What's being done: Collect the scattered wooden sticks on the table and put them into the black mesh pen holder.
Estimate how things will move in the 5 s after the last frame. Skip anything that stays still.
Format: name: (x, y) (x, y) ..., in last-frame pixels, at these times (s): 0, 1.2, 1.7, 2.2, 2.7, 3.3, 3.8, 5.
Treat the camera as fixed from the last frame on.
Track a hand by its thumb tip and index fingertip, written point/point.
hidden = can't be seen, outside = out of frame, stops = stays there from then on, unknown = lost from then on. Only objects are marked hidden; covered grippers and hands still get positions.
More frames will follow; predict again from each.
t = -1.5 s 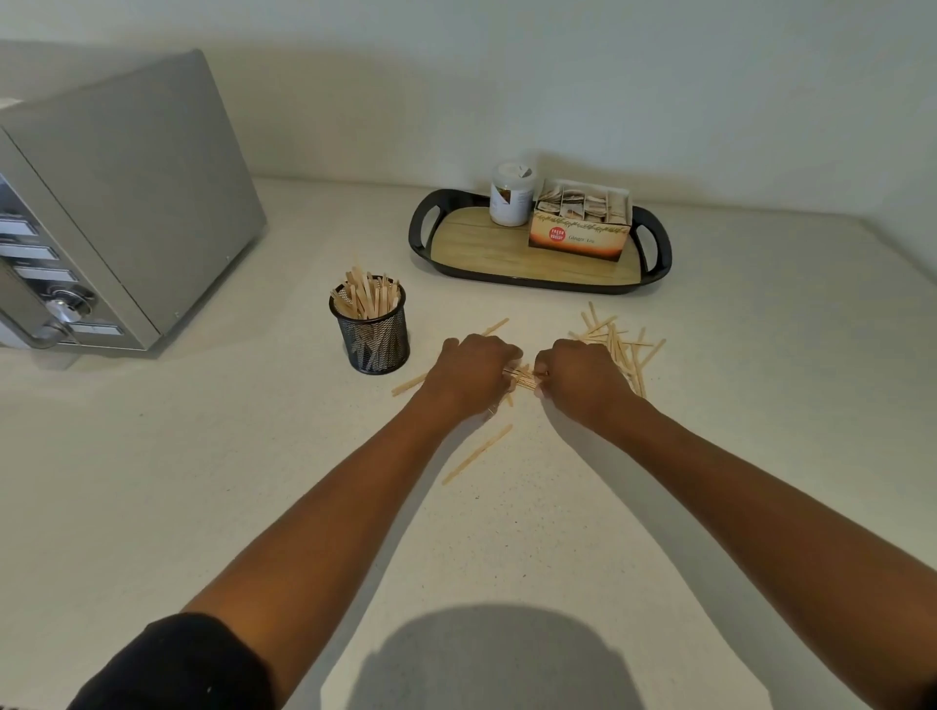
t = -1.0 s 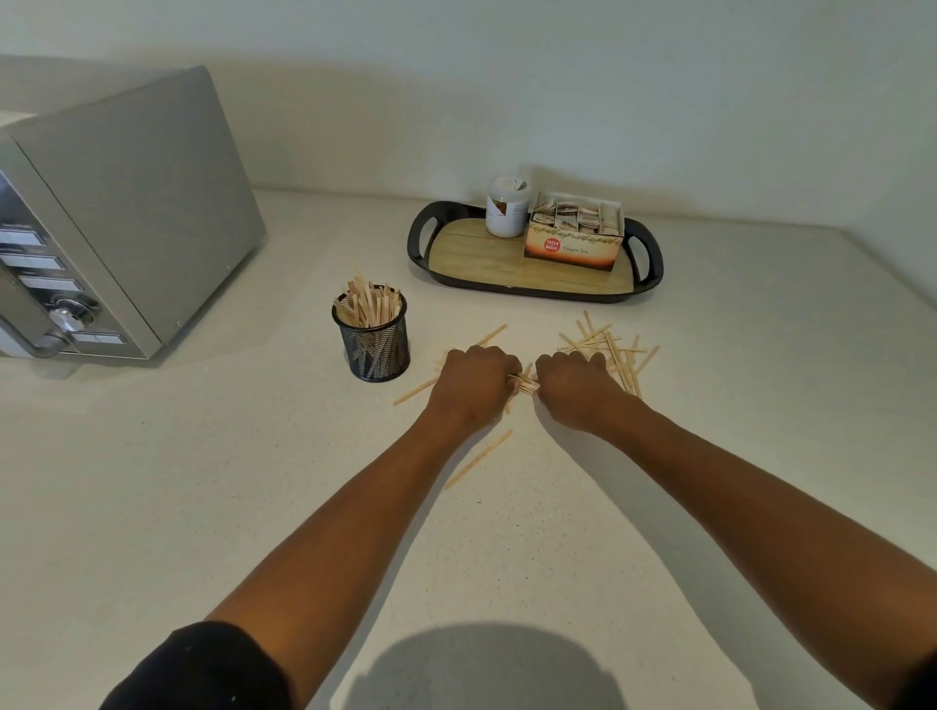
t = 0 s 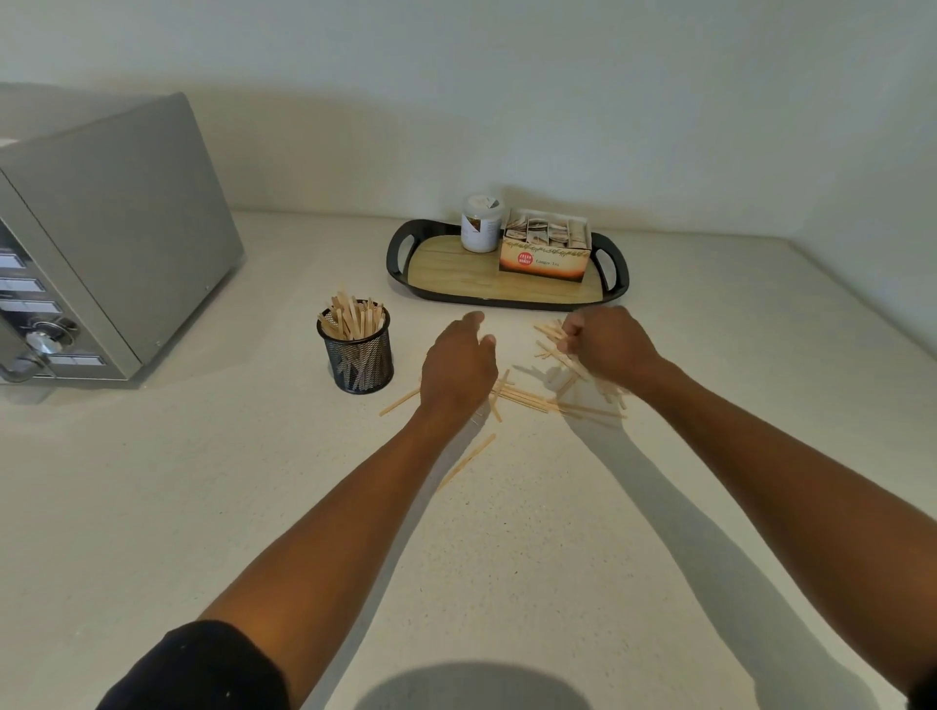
bunch of wooden sticks: (568, 351) (340, 244) (339, 274) (354, 311) hidden hidden hidden hidden
bunch of wooden sticks: (524, 398) (524, 398) (524, 398) (524, 398) (524, 398) (524, 398) (470, 396) (483, 393)
left hand: (487, 334)/(485, 324) (346, 286)/(351, 298) (363, 316)/(351, 307) (362, 312)/(344, 285) (344, 308)/(343, 261) (445, 404)/(422, 385) (447, 395)/(449, 397) (467, 382)/(471, 379)
right hand: (560, 339)/(569, 348) (329, 223)/(327, 229) (326, 259)/(332, 262) (351, 270)/(353, 260) (398, 297)/(396, 278) (523, 393)/(527, 372) (499, 384)/(494, 392) (496, 389)/(496, 391)

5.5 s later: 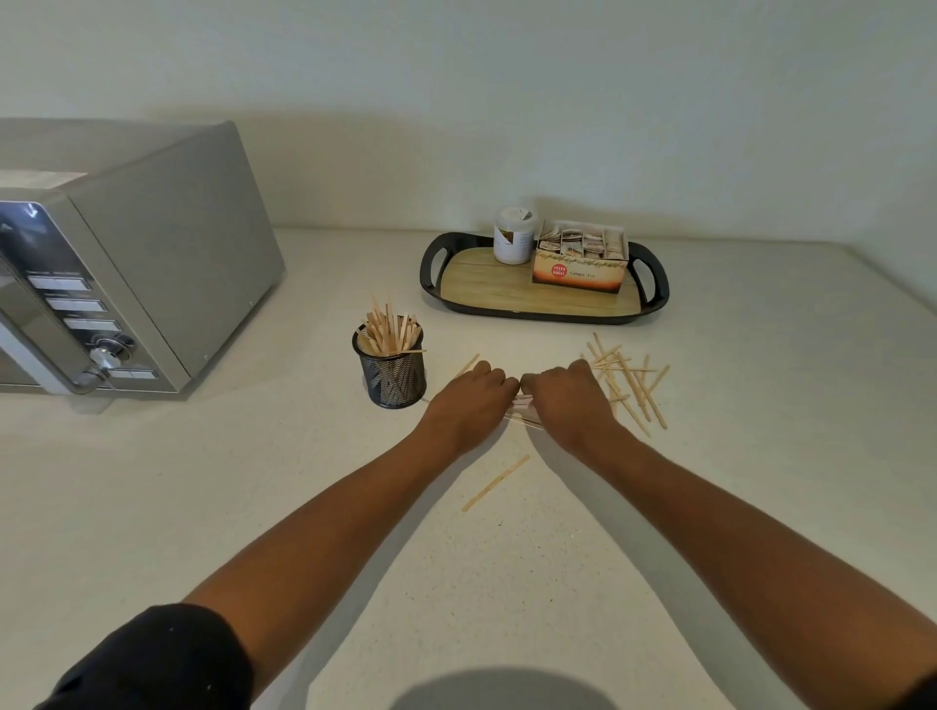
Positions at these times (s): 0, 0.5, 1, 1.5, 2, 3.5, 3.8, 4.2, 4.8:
bunch of wooden sticks: (521, 405) (520, 350) (466, 262) (409, 252) (394, 296) hidden hidden hidden hidden
left hand: (499, 396)/(507, 389) (495, 367)/(502, 363) (451, 299)/(452, 313) (388, 266)/(397, 279) (378, 310)/(379, 312) (502, 481)/(491, 462) (497, 465)/(489, 461) (513, 414)/(510, 415) (520, 407)/(520, 408)
right hand: (540, 390)/(531, 393) (546, 337)/(535, 347) (459, 291)/(469, 294) (385, 242)/(401, 250) (370, 287)/(388, 287) (523, 465)/(516, 446) (528, 474)/(521, 458) (550, 423)/(552, 432) (643, 385)/(656, 385)

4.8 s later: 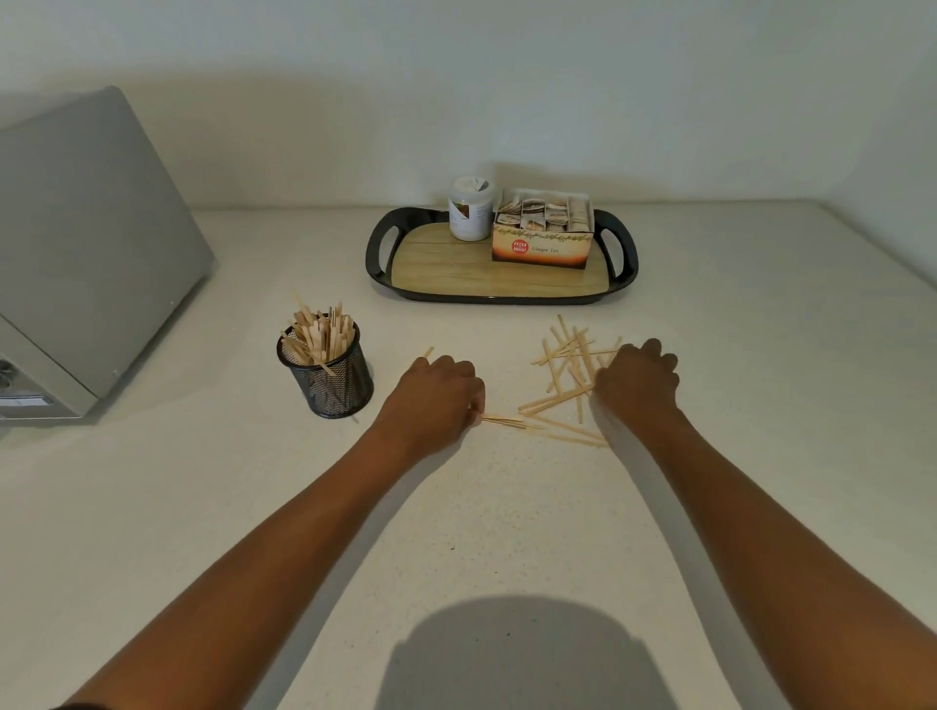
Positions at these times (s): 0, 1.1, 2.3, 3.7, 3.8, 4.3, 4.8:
bunch of wooden sticks: (575, 366) (543, 385) (512, 389) (528, 364) (525, 343) (458, 249) (329, 222)
left hand: (476, 407)/(476, 409) (501, 392)/(501, 391) (483, 391)/(488, 380) (507, 359)/(519, 352) (502, 345)/(513, 341) (434, 284)/(450, 299) (306, 260)/(332, 269)
right hand: (610, 373)/(625, 371) (570, 367)/(551, 365) (518, 391)/(543, 384) (549, 346)/(536, 340) (548, 323)/(532, 320) (452, 248)/(467, 255) (307, 203)/(331, 215)

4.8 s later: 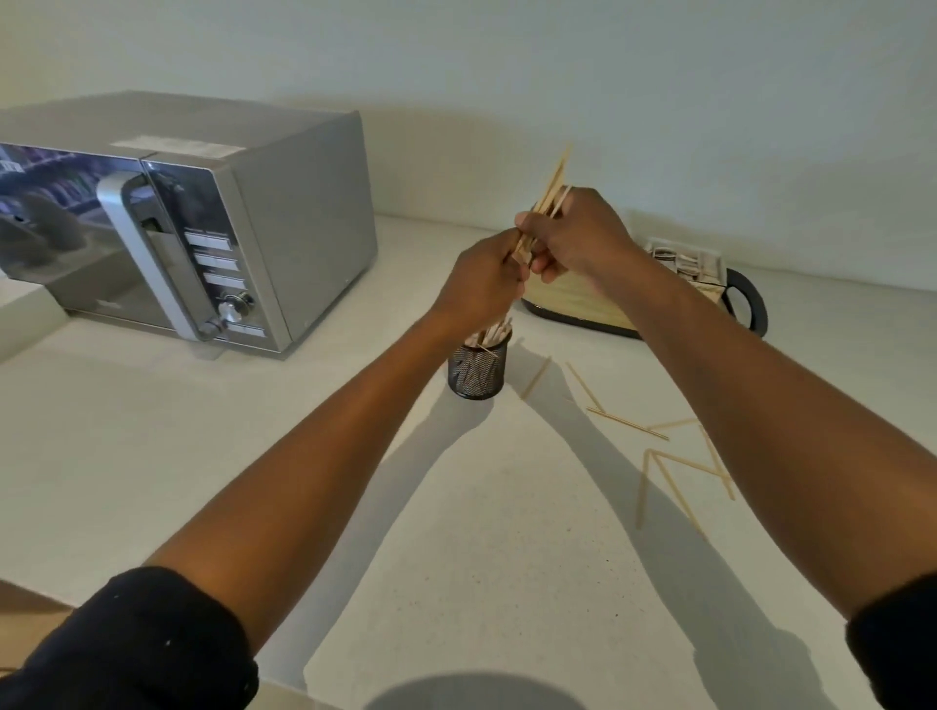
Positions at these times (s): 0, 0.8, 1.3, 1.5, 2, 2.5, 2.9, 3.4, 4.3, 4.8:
bunch of wooden sticks: (533, 234) (484, 262) (476, 309) (476, 315) hidden hidden hidden hidden hidden hidden
bunch of wooden sticks: (597, 403) (597, 403) (597, 403) (597, 403) (597, 403) (597, 403) (597, 403) (597, 403) (612, 390) (649, 400)
left hand: (510, 260)/(526, 271) (472, 284)/(480, 289) (469, 302)/(470, 295) (466, 283)/(467, 280) (482, 303)/(486, 285) (502, 309)/(503, 281) (572, 403)/(572, 400) (535, 384)/(536, 378) (593, 391)/(587, 389) (618, 390)/(624, 393)
right hand: (521, 217)/(532, 230) (469, 247)/(487, 254) (473, 275)/(483, 279) (482, 268)/(490, 272) (525, 274)/(520, 287) (542, 313)/(532, 316) (614, 397)/(604, 394) (612, 427)/(615, 426) (626, 403)/(624, 403) (650, 384)/(639, 386)

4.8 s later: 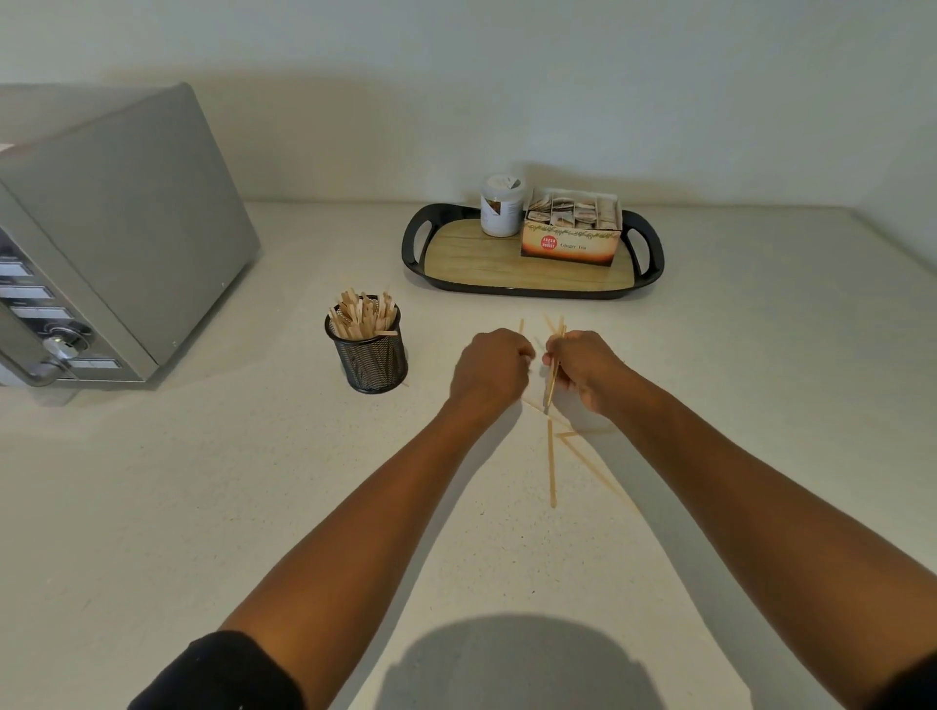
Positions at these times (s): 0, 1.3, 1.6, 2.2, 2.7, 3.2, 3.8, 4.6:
bunch of wooden sticks: (552, 362) (583, 361) (604, 344) (616, 354) (552, 359) (471, 286) (357, 225) (348, 292)
left hand: (520, 358)/(528, 358) (510, 373)/(520, 373) (512, 384)/(521, 390) (513, 397)/(501, 399) (532, 373)/(532, 392) (463, 330)/(476, 335) (351, 266)/(362, 279) (336, 296)/(336, 278)
right hand: (553, 344)/(543, 348) (621, 361)/(612, 349) (611, 353)/(610, 366) (626, 378)/(616, 387) (537, 345)/(524, 363) (462, 276)/(445, 299) (345, 223)/(333, 239) (329, 265)/(343, 251)

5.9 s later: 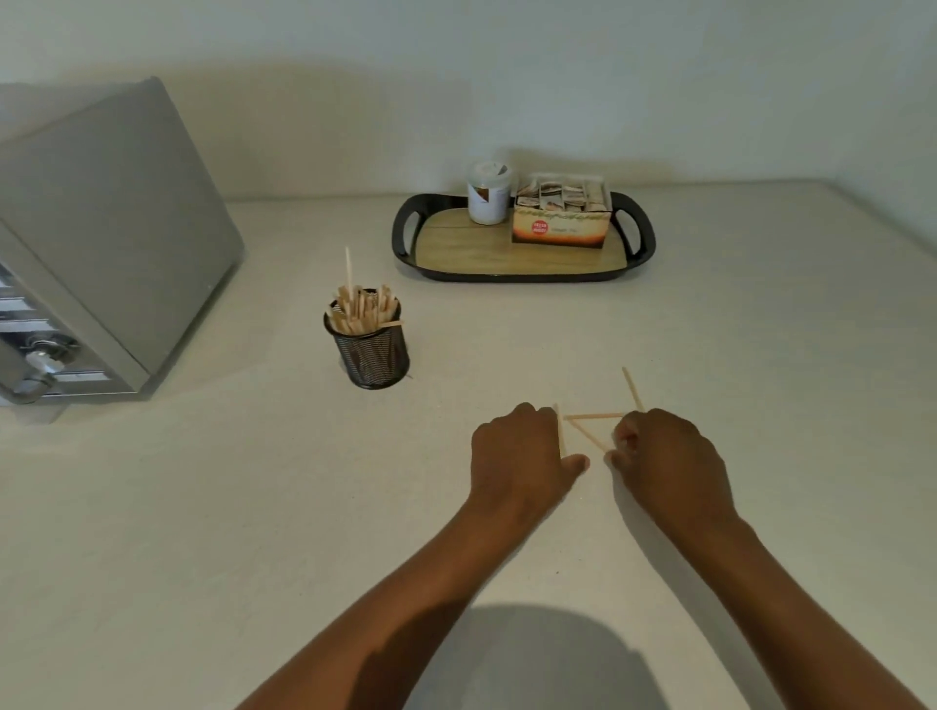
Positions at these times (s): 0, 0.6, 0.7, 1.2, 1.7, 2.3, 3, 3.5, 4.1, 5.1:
bunch of wooden sticks: (591, 425) (601, 424) (601, 425) (623, 410) (611, 405) (608, 411) (618, 420) (616, 420) (515, 305) (351, 288)
left hand: (588, 448)/(551, 437) (542, 447)/(543, 442) (539, 444)/(541, 441) (600, 440)/(578, 446) (592, 452)/(582, 454) (587, 431)/(579, 441) (607, 405)/(601, 405) (609, 411)/(609, 409) (505, 327)/(503, 337) (300, 260)/(316, 236)
right hand: (614, 448)/(620, 448) (634, 447)/(623, 444) (635, 444)/(625, 438) (646, 390)/(650, 398) (642, 394)/(641, 392) (624, 407)/(621, 403) (631, 421)/(630, 421) (643, 405)/(643, 411) (513, 294)/(509, 296) (359, 212)/(348, 214)

